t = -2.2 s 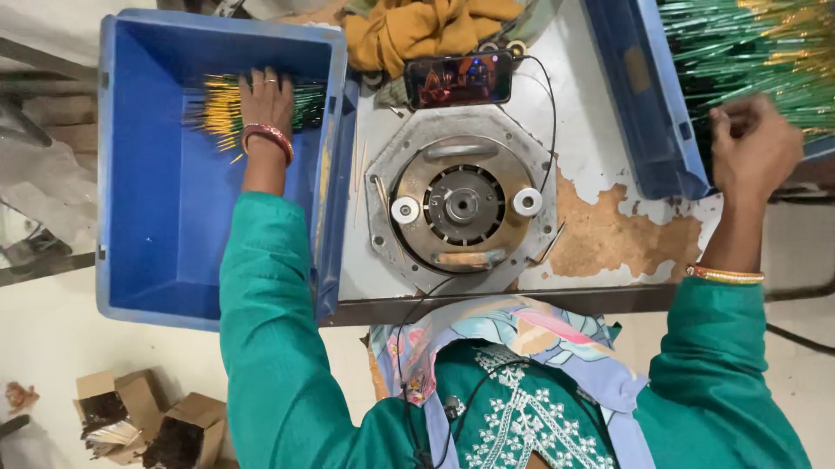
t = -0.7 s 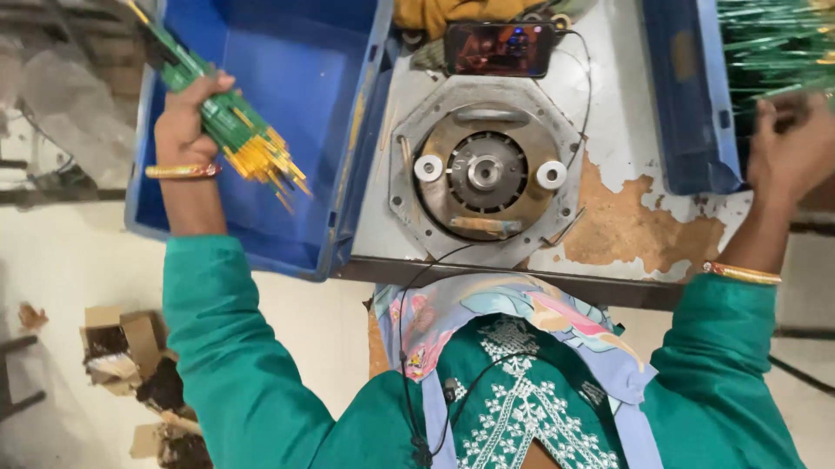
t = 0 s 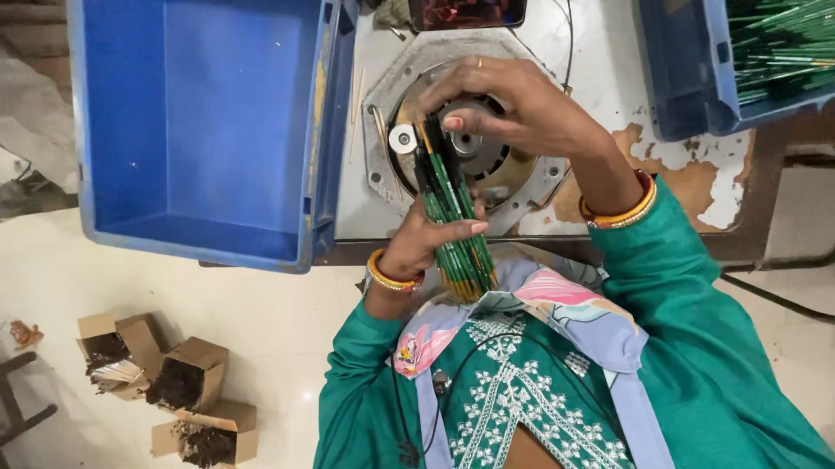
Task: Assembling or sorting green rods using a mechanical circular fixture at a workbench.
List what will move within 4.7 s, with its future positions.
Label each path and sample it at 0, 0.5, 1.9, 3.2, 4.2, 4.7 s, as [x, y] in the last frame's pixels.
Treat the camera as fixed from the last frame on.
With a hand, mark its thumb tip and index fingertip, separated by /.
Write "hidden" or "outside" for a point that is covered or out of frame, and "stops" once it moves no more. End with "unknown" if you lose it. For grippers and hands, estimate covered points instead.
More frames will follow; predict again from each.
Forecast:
large bundle of green brushes with yellow ends: [451, 215] [470, 220] [454, 238] [416, 243] [409, 251] [415, 236]
small bunch of green brushes: hidden hidden hidden [482, 147] [484, 149] [461, 192]
left hand: [478, 228]/[473, 189] [495, 246]/[496, 205] [473, 233]/[471, 198] [422, 219]/[418, 205] [403, 219]/[412, 212] [438, 236]/[431, 214]
right hand: [448, 122]/[433, 97] [470, 73]/[468, 78] [416, 195]/[406, 187] [508, 150]/[507, 142] [492, 157]/[487, 146] [456, 201]/[456, 184]

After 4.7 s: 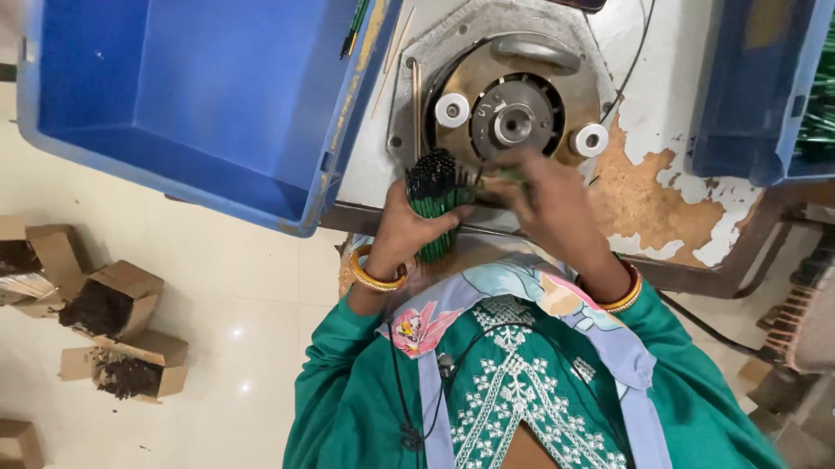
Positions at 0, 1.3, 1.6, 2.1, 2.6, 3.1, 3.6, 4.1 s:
large bundle of green brushes with yellow ends: [433, 208] [425, 233] [432, 227] [426, 228] [443, 211] [430, 225] [438, 225] [448, 214]
small bunch of green brushes: [502, 175] [515, 142] [523, 188] [517, 139] [513, 186] [519, 140] [522, 137] [496, 188]
left hand: [458, 215]/[455, 189] [442, 216]/[435, 200] [451, 223]/[445, 200] [436, 208]/[436, 192] [477, 213]/[467, 192] [447, 213]/[442, 193] [459, 209]/[447, 185] [478, 212]/[473, 186]
right hand: [495, 183]/[499, 164] [537, 154]/[534, 131] [511, 194]/[503, 169] [534, 155]/[540, 126] [530, 204]/[524, 179] [537, 153]/[526, 125] [554, 152]/[549, 129] [509, 206]/[499, 174]

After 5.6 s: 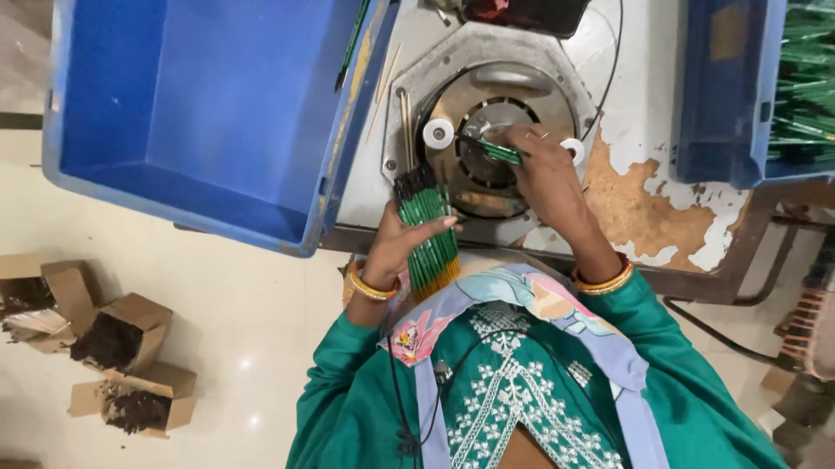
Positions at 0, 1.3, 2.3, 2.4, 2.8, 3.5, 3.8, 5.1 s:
small bunch of green brushes: [500, 152] [490, 154] [483, 152] [488, 152] [517, 186] [459, 213] [486, 159] [479, 190]
left hand: [447, 221]/[440, 197] [442, 219]/[436, 204] [438, 225]/[435, 215] [443, 224]/[438, 212] [447, 220]/[436, 200] [453, 229]/[451, 201] [446, 221]/[435, 198] [461, 227]/[452, 194]
right hand: [509, 161]/[492, 138] [525, 168]/[518, 142] [510, 166]/[505, 134] [511, 164]/[498, 143] [513, 203]/[505, 172] [481, 223]/[479, 195] [526, 169]/[516, 145] [478, 204]/[480, 170]

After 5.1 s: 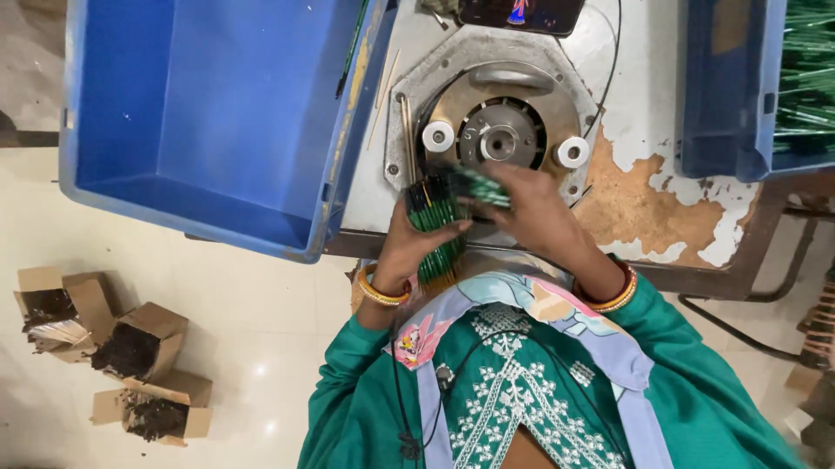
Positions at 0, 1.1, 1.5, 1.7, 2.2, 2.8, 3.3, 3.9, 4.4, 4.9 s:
small bunch of green brushes: [483, 190] [535, 168] [492, 156] [478, 200] [489, 156] [540, 160] [498, 161] [479, 155] [505, 193] [497, 149]
left hand: [465, 228]/[456, 194] [456, 214]/[447, 207] [441, 227]/[439, 217] [465, 230]/[456, 203] [438, 221]/[435, 210] [457, 217]/[447, 202] [454, 223]/[442, 194] [433, 224]/[433, 210] [460, 221]/[455, 207] [447, 224]/[444, 209]
right hand: [482, 205]/[483, 170] [540, 174]/[544, 158] [513, 170]/[507, 143] [485, 215]/[478, 182] [523, 172]/[513, 132] [546, 175]/[543, 150] [503, 181]/[500, 146] [515, 167]/[504, 136] [509, 213]/[506, 181] [518, 163]/[507, 138]

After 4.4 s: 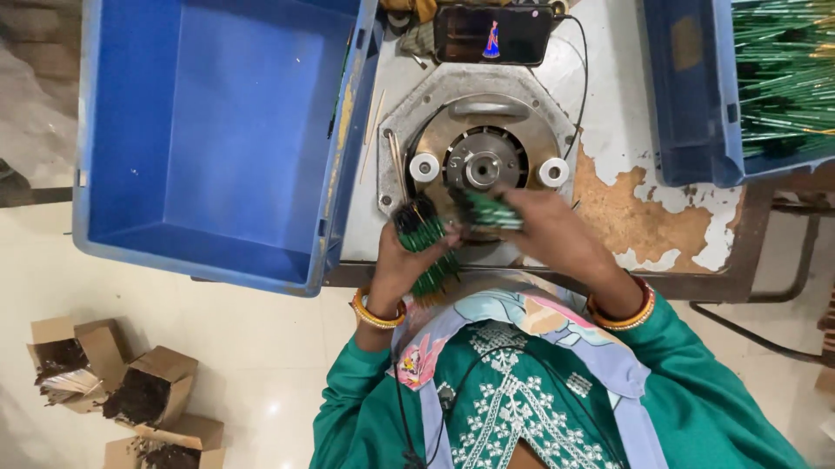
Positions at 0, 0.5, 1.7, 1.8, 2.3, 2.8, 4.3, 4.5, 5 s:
small bunch of green brushes: [491, 211] [482, 171] [470, 177] [471, 177] [456, 238] [477, 182] hidden hidden hidden
left hand: [450, 240]/[445, 227] [440, 244]/[437, 230] [441, 245]/[434, 232] [438, 246]/[433, 235] [458, 255]/[451, 238] [432, 244]/[427, 223] [440, 252]/[441, 225] [439, 257]/[439, 226] [437, 262]/[442, 231]
right hand: [495, 230]/[490, 201] [503, 183]/[490, 160] [500, 186]/[488, 157] [498, 189]/[491, 160] [469, 252]/[466, 224] [508, 188]/[495, 162] [449, 242]/[452, 220] [440, 239]/[454, 217] [448, 231]/[464, 222]

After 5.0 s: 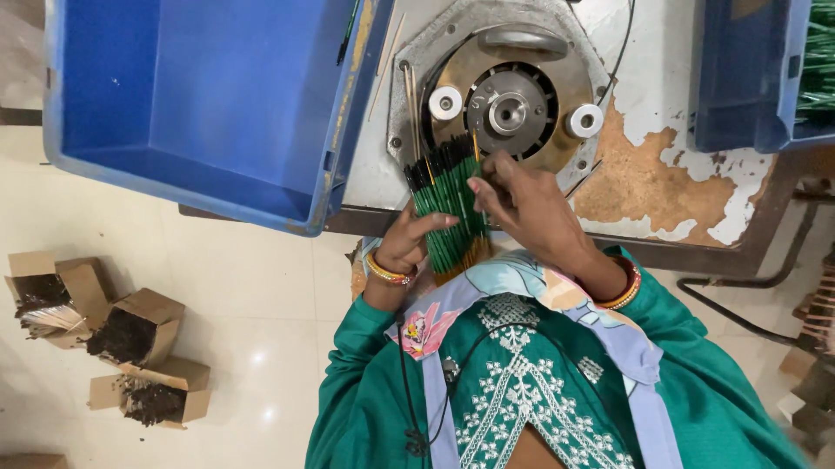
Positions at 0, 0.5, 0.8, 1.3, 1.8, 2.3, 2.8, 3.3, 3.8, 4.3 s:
large bundle of green brushes with yellow ends: [447, 208] [455, 205] [454, 203] [436, 213] [436, 208] [432, 209] [422, 217] [433, 216] [425, 218] [433, 224]
few green brushes: hidden hidden hidden hidden hidden [570, 132] [536, 115] [549, 179] [526, 118] [515, 123]
left hand: [449, 222]/[456, 189] [450, 216]/[458, 184] [447, 217]/[456, 191] [450, 194]/[451, 176] [442, 186]/[441, 177] [460, 196]/[455, 187] [431, 200]/[430, 190] [460, 218]/[456, 193] [438, 211]/[436, 197] [446, 197]/[444, 190]
right hand: [471, 190]/[488, 182] [453, 199]/[472, 178] [453, 199]/[473, 176] [524, 197]/[522, 183] [469, 207]/[458, 187] [581, 133]/[574, 134] [524, 117]/[526, 107] [519, 192]/[524, 185] [514, 138]/[513, 121] [548, 142]/[540, 115]

